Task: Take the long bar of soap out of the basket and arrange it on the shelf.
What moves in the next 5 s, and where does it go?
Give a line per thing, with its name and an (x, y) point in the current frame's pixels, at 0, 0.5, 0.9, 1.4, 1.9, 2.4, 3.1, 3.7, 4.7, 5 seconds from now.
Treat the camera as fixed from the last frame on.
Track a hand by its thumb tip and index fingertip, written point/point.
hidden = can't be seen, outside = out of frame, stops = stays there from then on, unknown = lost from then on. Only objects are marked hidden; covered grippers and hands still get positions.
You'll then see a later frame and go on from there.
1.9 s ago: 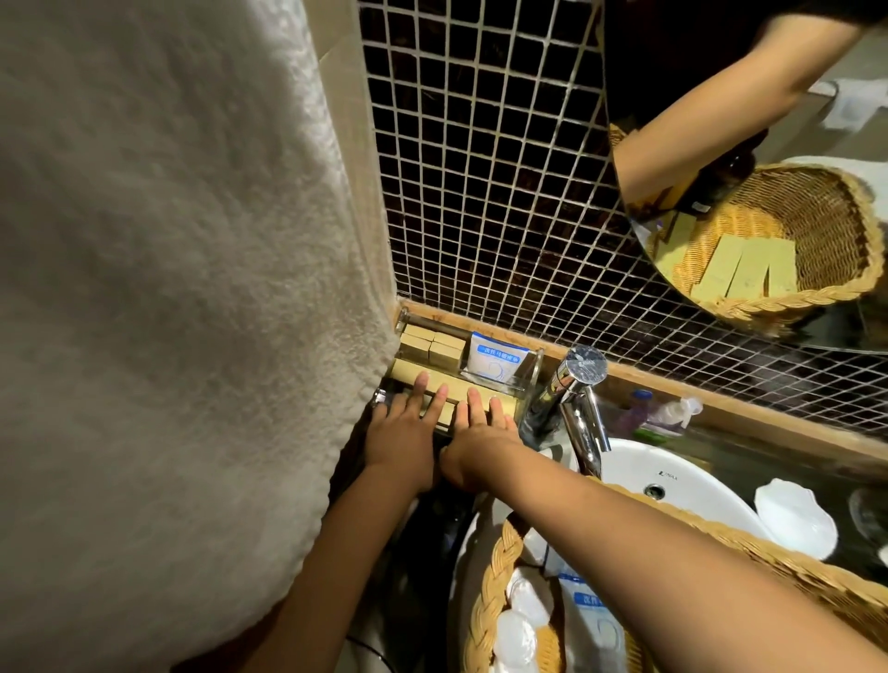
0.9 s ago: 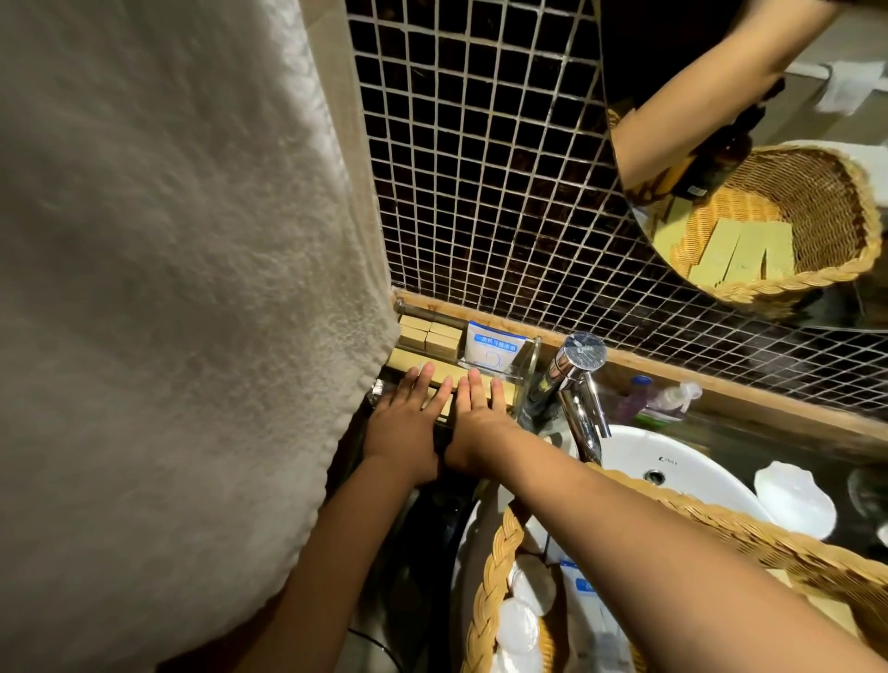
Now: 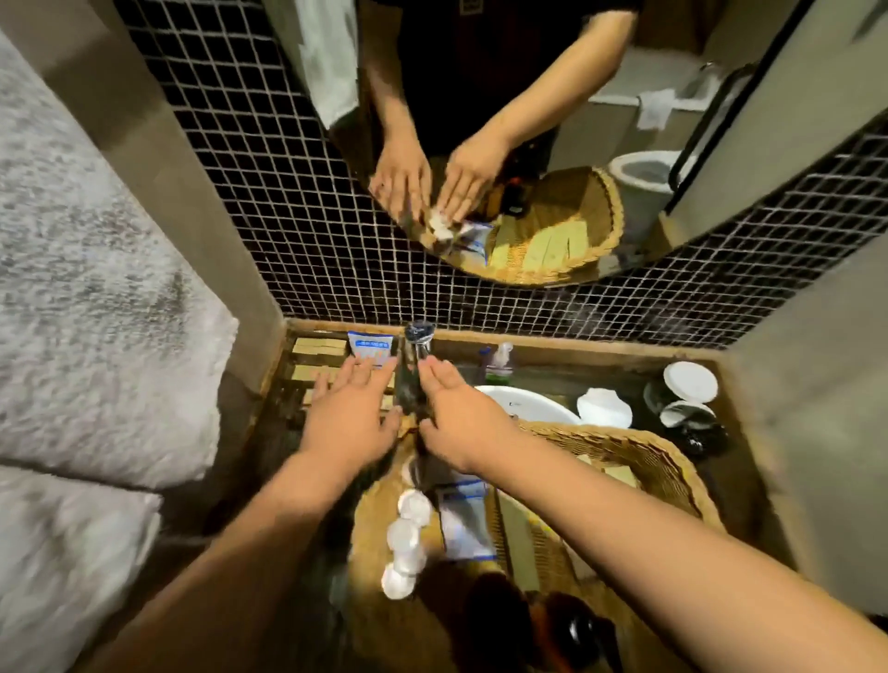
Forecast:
long yellow soap box: hidden (580, 521) (574, 523) (565, 542) (533, 505) (418, 430) (348, 395) (349, 395) (316, 396) hidden
long yellow soap box: (585, 479) (585, 479) (590, 495) (592, 495) (569, 500) (477, 415) (390, 346) (359, 356) (334, 370) (316, 377)
left hand: (398, 407)/(392, 354) (566, 532)/(564, 502) (550, 522)/(577, 493) (540, 515)/(565, 496) (505, 475)/(522, 452) (384, 437)/(389, 399) (303, 405)/(322, 376) (311, 397)/(328, 380) (337, 432)/(340, 398) (339, 451)/(337, 403)
right hand: (422, 417)/(426, 354) (614, 530)/(608, 496) (577, 549)/(587, 521) (594, 538)/(598, 492) (567, 530)/(579, 495) (485, 449)/(483, 405) (385, 362)/(395, 327) (367, 380)/(367, 341) (350, 397)/(348, 356) (335, 398)/(325, 361)

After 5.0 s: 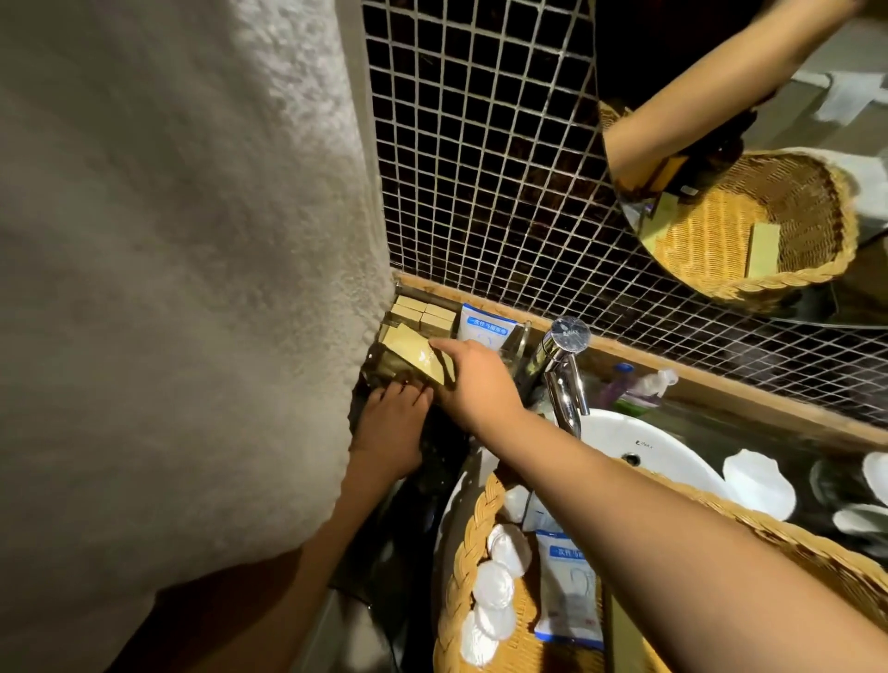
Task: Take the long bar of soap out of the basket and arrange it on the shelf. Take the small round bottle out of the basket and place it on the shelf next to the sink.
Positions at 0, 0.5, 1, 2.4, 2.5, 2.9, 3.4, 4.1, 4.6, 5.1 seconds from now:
long yellow soap box: (419, 355) (421, 367) (425, 374) (433, 378) (433, 377) (438, 381) stops
small round white soap: (477, 640) (477, 640) (477, 640) (477, 640) (477, 640) (477, 640) hidden hidden (483, 622) hidden
left hand: (420, 443)/(428, 385) (419, 425)/(422, 382) (423, 432)/(427, 375) (434, 448)/(442, 375) (438, 448)/(445, 379) (479, 431)/(491, 371) (631, 586)/(638, 510) (569, 654)/(583, 608) outside/(542, 661) (530, 653)/(502, 560)
right hand: (437, 387)/(433, 337) (447, 393)/(430, 367) (442, 419)/(436, 397) (444, 450)/(447, 383) (447, 452)/(447, 391) (491, 454)/(487, 390) (723, 615)/(698, 518) outside/(684, 651) (613, 641)/(561, 580) (518, 586)/(494, 538)

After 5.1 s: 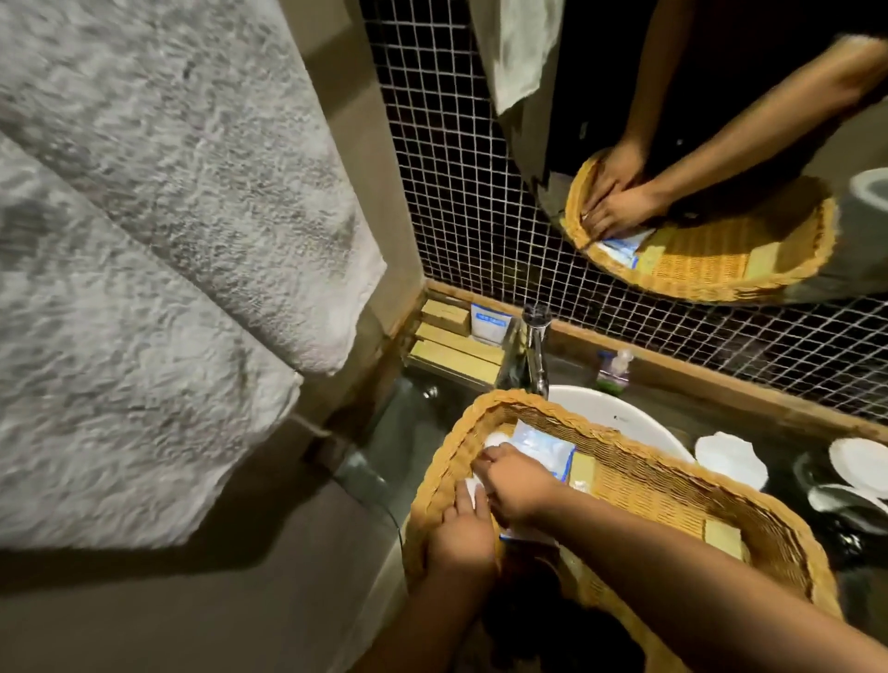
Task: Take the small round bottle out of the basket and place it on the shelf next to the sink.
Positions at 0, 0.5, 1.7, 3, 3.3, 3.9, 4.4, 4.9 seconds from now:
small round white soap: hidden hidden (640, 440) hidden hidden (702, 457) (699, 460) hidden
small round white soap: (475, 487) (489, 486) (687, 458) (771, 462) (768, 469) (735, 464) (728, 462) (730, 457)
left hand: (488, 538)/(477, 475) (489, 513)/(490, 492) (661, 466)/(649, 434) (728, 464)/(739, 456) (723, 470)/(734, 463) (720, 456)/(720, 450) (717, 459)/(713, 459) (720, 451)/(724, 446)
right hand: (486, 495)/(475, 464) (504, 490)/(488, 470) (668, 475)/(702, 418) (776, 475)/(785, 462) (779, 481)/(784, 470) (730, 473)/(738, 452) (726, 471)/(732, 444) (729, 462)/(735, 437)

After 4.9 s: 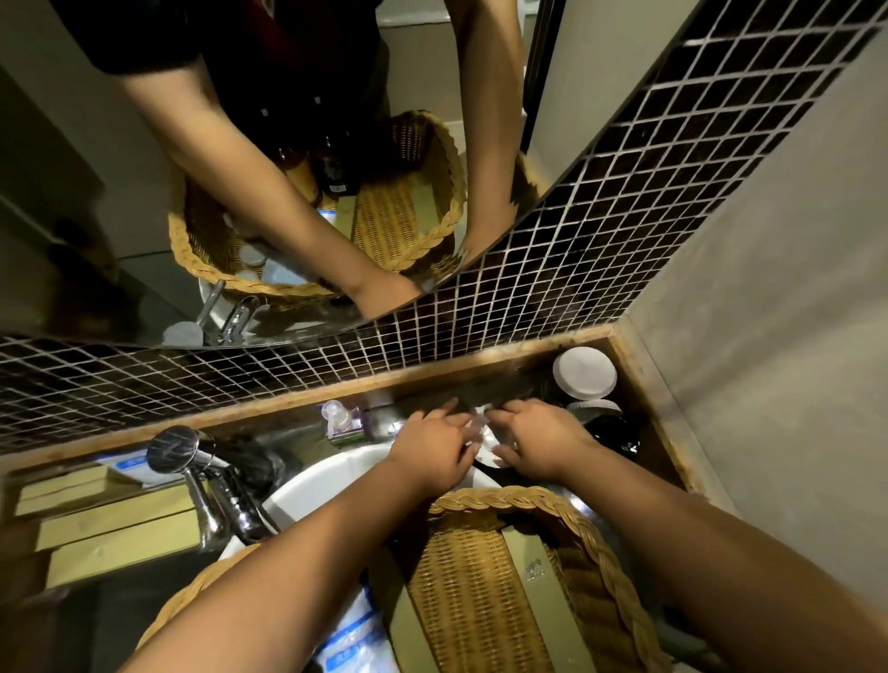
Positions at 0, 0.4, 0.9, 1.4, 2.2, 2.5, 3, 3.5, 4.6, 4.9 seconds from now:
small round white soap: hidden hidden hidden hidden outside outside (507, 470) (514, 437) (515, 441) (509, 432)
left hand: (479, 441)/(483, 425) (448, 459)/(455, 424) outside outside outside (292, 672)/(281, 612) (506, 473)/(495, 434) (494, 444)/(502, 425) (499, 452)/(524, 413) (481, 448)/(487, 429)
right hand: (491, 446)/(486, 410) (483, 442)/(473, 401) outside/(296, 672) outside outside (302, 663)/(274, 603) (519, 498)/(521, 436) (547, 500)/(538, 446) (554, 480)/(536, 436) (522, 458)/(506, 419)

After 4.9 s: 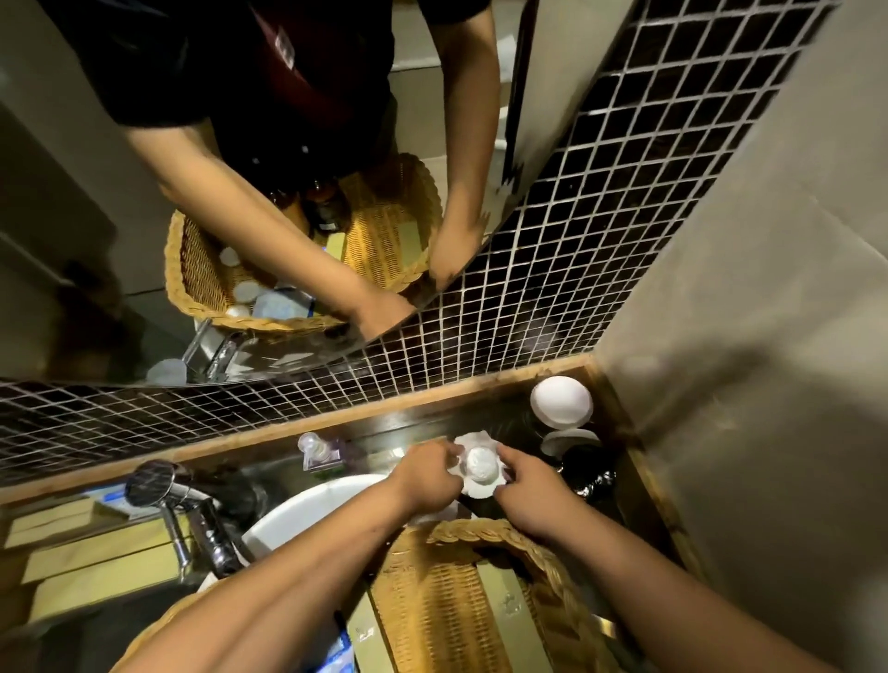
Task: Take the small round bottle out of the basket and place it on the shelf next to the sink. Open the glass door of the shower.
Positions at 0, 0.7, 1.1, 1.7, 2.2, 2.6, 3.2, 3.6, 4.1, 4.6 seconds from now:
small round white soap: (481, 463) (474, 460) (476, 462) (476, 463) (469, 492) (469, 492) hidden hidden hidden hidden
left hand: (458, 479)/(465, 459) (461, 499)/(489, 447) (460, 502)/(491, 457) (457, 476)/(461, 449) outside/(382, 638) outside unknown
right hand: (493, 490)/(480, 450) (468, 489)/(465, 466) (470, 497)/(466, 467) (479, 474)/(483, 425) outside/(426, 622) outside unknown

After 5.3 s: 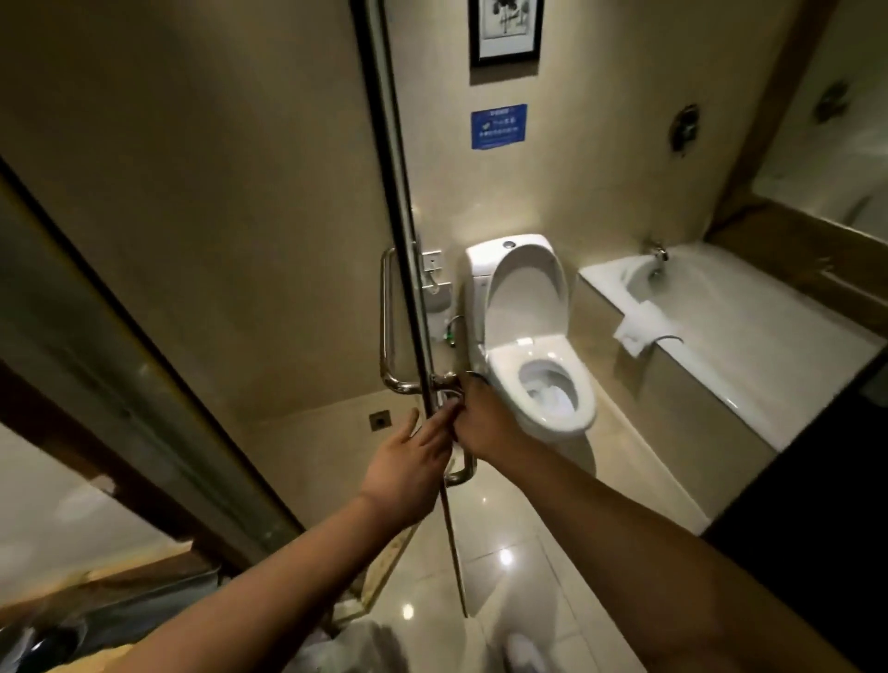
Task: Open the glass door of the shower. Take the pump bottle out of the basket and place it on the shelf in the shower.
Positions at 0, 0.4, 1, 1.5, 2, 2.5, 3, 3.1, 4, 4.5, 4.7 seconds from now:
frosted glass shower door: (405, 284) (475, 218) (534, 180) (563, 166) (560, 166) (561, 158) (568, 158) (568, 158) hidden hidden hidden
left hand: (437, 473)/(453, 429) (485, 433)/(506, 361) (529, 371)/(567, 308) (578, 352)/(596, 290) (600, 320)/(617, 276) (600, 307)/(620, 266) (582, 325)/(594, 283) (564, 338)/(569, 295) outside outside outside
right hand: (452, 404)/(446, 384) (520, 381)/(534, 327) (613, 343)/(629, 275) (645, 304)/(669, 243) (666, 273)/(686, 212) (671, 255)/(671, 204) (633, 253)/(632, 207) (594, 257)/(592, 212) outside outside outside

